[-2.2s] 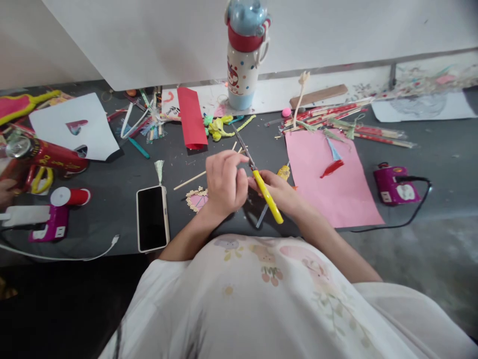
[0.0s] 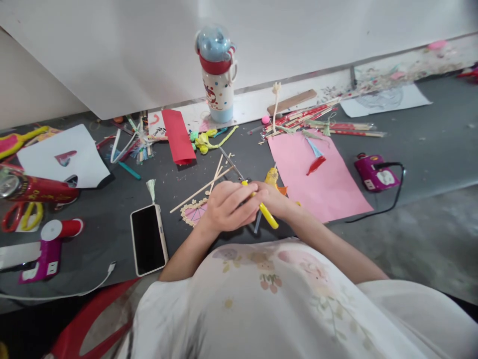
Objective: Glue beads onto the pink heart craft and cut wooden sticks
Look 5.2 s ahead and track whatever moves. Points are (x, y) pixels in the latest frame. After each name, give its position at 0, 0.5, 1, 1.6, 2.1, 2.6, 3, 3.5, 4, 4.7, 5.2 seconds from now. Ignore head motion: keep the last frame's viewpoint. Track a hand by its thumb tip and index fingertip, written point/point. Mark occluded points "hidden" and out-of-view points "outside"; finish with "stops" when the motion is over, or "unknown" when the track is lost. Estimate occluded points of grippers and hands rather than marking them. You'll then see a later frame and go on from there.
scissors with yellow and red handles: (246, 184) (244, 184) (244, 185) (249, 180) (250, 176) (250, 167) (244, 172) (246, 171) (245, 176) stops
long wooden stick: (202, 190) (200, 191) (198, 194) (206, 187) (208, 181) (209, 164) (210, 167) (210, 167) (202, 177) (202, 179) (198, 177)
left hand: (256, 208)/(265, 198) (264, 217)/(267, 210) (256, 208)/(253, 196) (225, 173)/(229, 166) (224, 172)/(229, 173) (241, 182)/(234, 158) (247, 193)/(244, 183) (239, 189)/(242, 177) (219, 170)/(221, 161) (216, 173)/(222, 168) (219, 171)/(223, 159)
right hand: (244, 195)/(248, 199) (243, 199)/(249, 200) (243, 196)/(248, 199) (240, 193)/(251, 187) (240, 195)/(248, 172) (243, 180)/(249, 173) (238, 185)/(246, 178) unknown

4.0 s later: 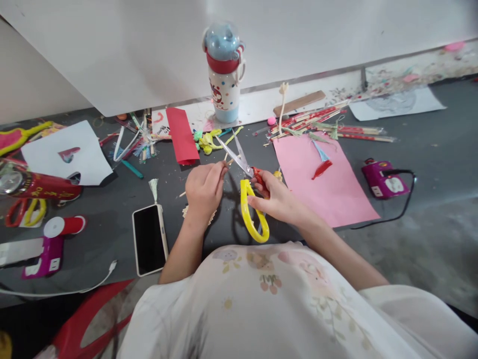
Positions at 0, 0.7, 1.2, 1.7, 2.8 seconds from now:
scissors with yellow and red handles: (250, 179) (251, 182) (249, 181) (240, 185) (240, 184)
long wooden stick: (206, 179) (207, 182) (202, 180) (198, 181) (196, 182)
left hand: (223, 173)/(226, 163) (221, 176)/(227, 171) (224, 174)/(228, 163) (261, 224)/(257, 200) (257, 225)/(255, 218)
right hand: (245, 199)/(250, 184) (248, 200)/(251, 185) (246, 194)/(251, 192) (239, 195)/(238, 199) (237, 207)/(241, 199)

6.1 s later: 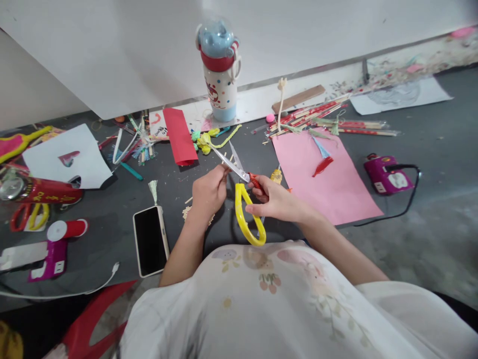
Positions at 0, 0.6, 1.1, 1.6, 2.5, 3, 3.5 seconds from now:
long wooden stick: (211, 184) (210, 184) (204, 182) (202, 182) (200, 182) (207, 175) (204, 179)
left hand: (224, 175)/(230, 170) (223, 175)/(231, 170) (224, 174)/(227, 167) (266, 215)/(260, 204) (217, 180)/(225, 174) (223, 171)/(224, 169) (222, 171)/(223, 167)

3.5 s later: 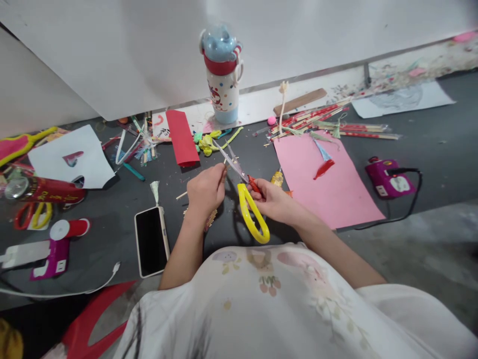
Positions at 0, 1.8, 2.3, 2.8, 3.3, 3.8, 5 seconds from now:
left hand: (224, 173)/(225, 168) (221, 178)/(228, 171) (223, 177)/(230, 171) (221, 178)/(228, 174) (225, 175)/(228, 170) (265, 223)/(260, 211) (255, 225)/(252, 208)

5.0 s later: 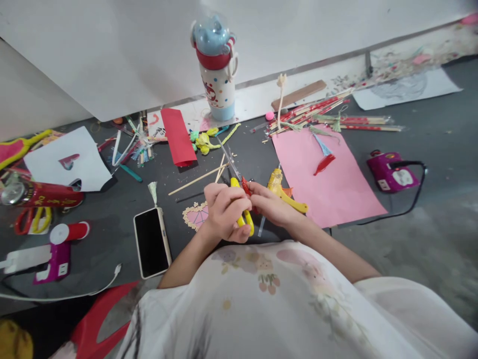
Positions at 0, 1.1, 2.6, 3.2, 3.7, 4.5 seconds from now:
left hand: (252, 226)/(250, 208) (221, 174)/(225, 169) (217, 175)/(224, 169) (215, 175)/(222, 169) (223, 176)/(226, 166) (256, 215)/(261, 214)
right hand: (243, 200)/(240, 192) (248, 196)/(245, 191) (240, 212)/(246, 193) (240, 210)/(245, 192) (238, 203)/(244, 192) (242, 207)/(243, 195)

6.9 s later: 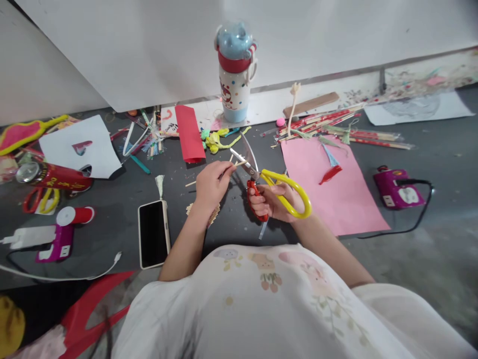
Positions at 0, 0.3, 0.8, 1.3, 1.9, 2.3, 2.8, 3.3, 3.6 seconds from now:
scissors with yellow and red handles: (258, 178) (260, 179) (265, 176) (254, 181) (250, 181) (253, 180) (268, 176) (278, 175) (260, 184)
long wooden stick: (214, 174) (217, 173) (209, 174) (215, 179) (216, 181) (214, 181) (205, 181) (208, 179) (213, 179)
left hand: (235, 168)/(235, 169) (236, 167)/(235, 169) (227, 163)/(226, 163) (233, 172)/(237, 167) (235, 176)/(239, 166) (230, 172)/(231, 181) (221, 169)/(220, 178) (225, 163)/(228, 165) (234, 171)/(236, 168)
right hand: (267, 190)/(257, 193) (266, 191)/(257, 194) (256, 193)/(265, 187) (252, 196)/(262, 186) (248, 196)/(259, 188) (250, 193)/(262, 186) (258, 190)/(271, 184) (269, 192)/(271, 187) (256, 206)/(261, 193)

